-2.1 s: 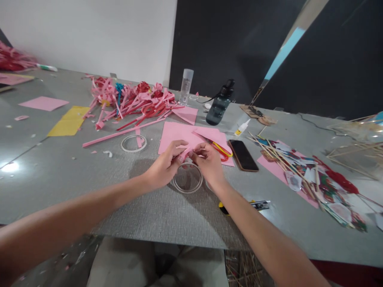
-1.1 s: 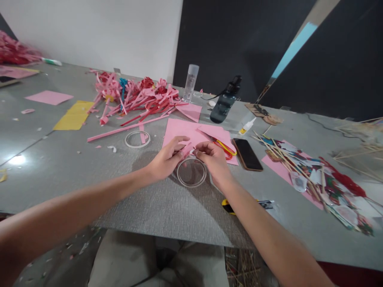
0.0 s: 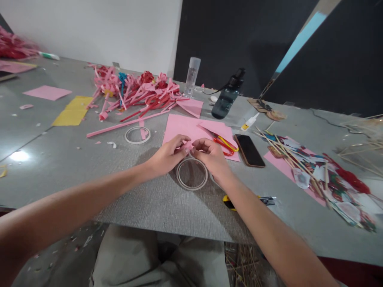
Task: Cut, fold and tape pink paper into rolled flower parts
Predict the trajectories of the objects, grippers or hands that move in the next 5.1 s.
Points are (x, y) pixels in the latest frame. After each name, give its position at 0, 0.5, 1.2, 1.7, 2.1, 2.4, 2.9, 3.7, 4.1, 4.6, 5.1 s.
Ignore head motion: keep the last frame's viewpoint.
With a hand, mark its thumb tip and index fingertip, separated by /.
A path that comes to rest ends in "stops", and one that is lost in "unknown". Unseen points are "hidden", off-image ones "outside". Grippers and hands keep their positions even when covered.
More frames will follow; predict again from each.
white tape roll: (192, 174) (188, 177) (179, 171) (188, 159) (201, 156) (203, 155) (204, 156) (213, 150) (214, 149) (213, 150) (211, 152)
folded pink paper strip: (187, 148) (180, 156) (176, 154) (173, 146) (179, 150) (182, 150) (183, 146) (188, 148) (189, 151) (189, 158) (190, 157)
left hand: (189, 148)/(192, 142) (188, 152)/(190, 144) (181, 146)/(180, 136) (175, 136)/(170, 131) (176, 140)/(178, 134) (178, 140)/(178, 139) (176, 138)/(176, 135) (176, 139)/(184, 137) (176, 146)/(184, 147) (186, 153)/(186, 158) (188, 154)/(188, 159)
right hand: (190, 151)/(193, 146) (187, 152)/(192, 145) (188, 153)/(192, 149) (193, 151)/(194, 139) (196, 151)/(191, 145) (198, 151)/(190, 143) (198, 148)/(195, 145) (206, 145)/(203, 147) (206, 146)/(204, 147) (204, 146)/(201, 148) (203, 149)/(199, 150)

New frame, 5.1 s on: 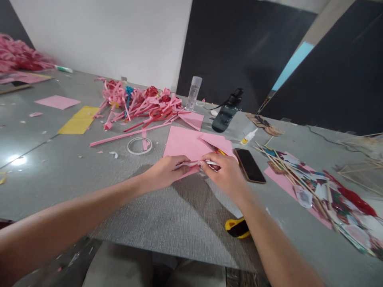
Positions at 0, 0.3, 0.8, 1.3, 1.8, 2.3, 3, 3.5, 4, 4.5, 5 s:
white tape roll: (211, 166) (212, 165) (214, 166) (214, 168) (213, 168) (216, 168) (221, 167) (223, 166) (222, 165) (222, 161) (215, 164)
folded pink paper strip: (190, 171) (190, 172) (189, 177) (188, 177) (188, 178) (189, 177) (188, 177) (187, 177) (187, 168) (187, 160) (188, 162)
left hand: (188, 167)/(188, 172) (189, 168)/(192, 173) (186, 173)/(194, 167) (185, 174)/(187, 177) (186, 174)/(184, 178) (187, 174)/(187, 176) (186, 175)/(184, 177) (186, 175)/(177, 179) (183, 166)/(183, 163) (179, 155)/(179, 162) (181, 154)/(179, 161)
right hand: (203, 163)/(199, 163) (204, 162)/(201, 163) (205, 163)/(202, 165) (203, 165)/(201, 166) (203, 165)/(200, 166) (204, 165)/(202, 164) (210, 162)/(207, 163) (212, 160)/(211, 162) (217, 155)/(217, 157) (218, 153)/(217, 155) (210, 155)/(209, 158)

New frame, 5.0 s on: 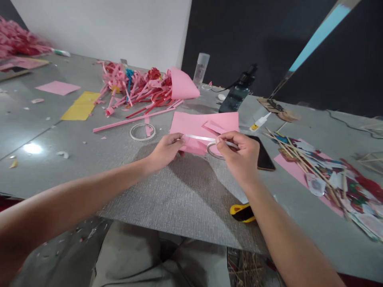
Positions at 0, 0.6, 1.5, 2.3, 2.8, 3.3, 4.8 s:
left hand: (186, 139)/(184, 147) (185, 138)/(188, 141) (183, 138)/(189, 138) (183, 140)/(189, 141) (183, 139)/(188, 139) (183, 138)/(186, 137) (181, 138)/(185, 136)
right hand: (218, 140)/(217, 143) (216, 141)/(215, 144) (216, 141)/(215, 142) (219, 139)/(218, 142) (212, 143)/(211, 145) stops

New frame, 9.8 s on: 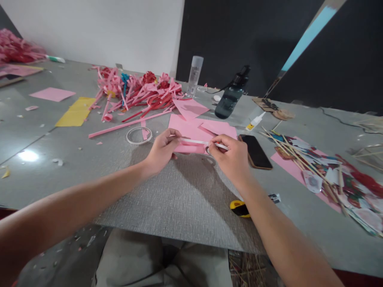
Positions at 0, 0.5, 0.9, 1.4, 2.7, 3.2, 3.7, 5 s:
left hand: (182, 139)/(181, 138) (182, 139)/(180, 136) (182, 139)/(180, 133) (183, 138)/(179, 131) (189, 150)/(189, 152) (187, 147)/(187, 150) (185, 146)/(184, 149) (179, 146)/(183, 145)

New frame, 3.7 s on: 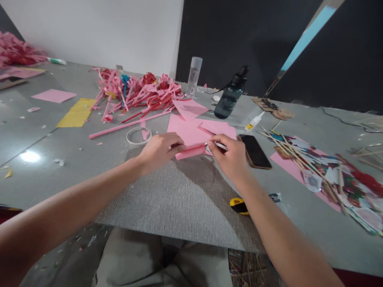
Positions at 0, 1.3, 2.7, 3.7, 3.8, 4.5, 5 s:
white tape roll: (217, 148) (213, 150) (205, 156) (207, 158) (208, 157) (209, 161) (227, 151)
folded pink paper strip: (190, 151) (190, 150) (185, 159) (182, 156) (181, 156) (182, 158) (170, 153)
left hand: (184, 146)/(183, 149) (178, 146)/(182, 145) (188, 152)/(188, 156) (189, 151)/(189, 153) (189, 151)/(189, 153) (190, 154)/(190, 154) (181, 135)/(182, 142)
right hand: (210, 142)/(207, 144) (206, 145)/(204, 147) (196, 154)/(192, 155) (198, 155)/(194, 155) (199, 154)/(195, 156) (198, 156)/(194, 157) (217, 148)/(213, 150)

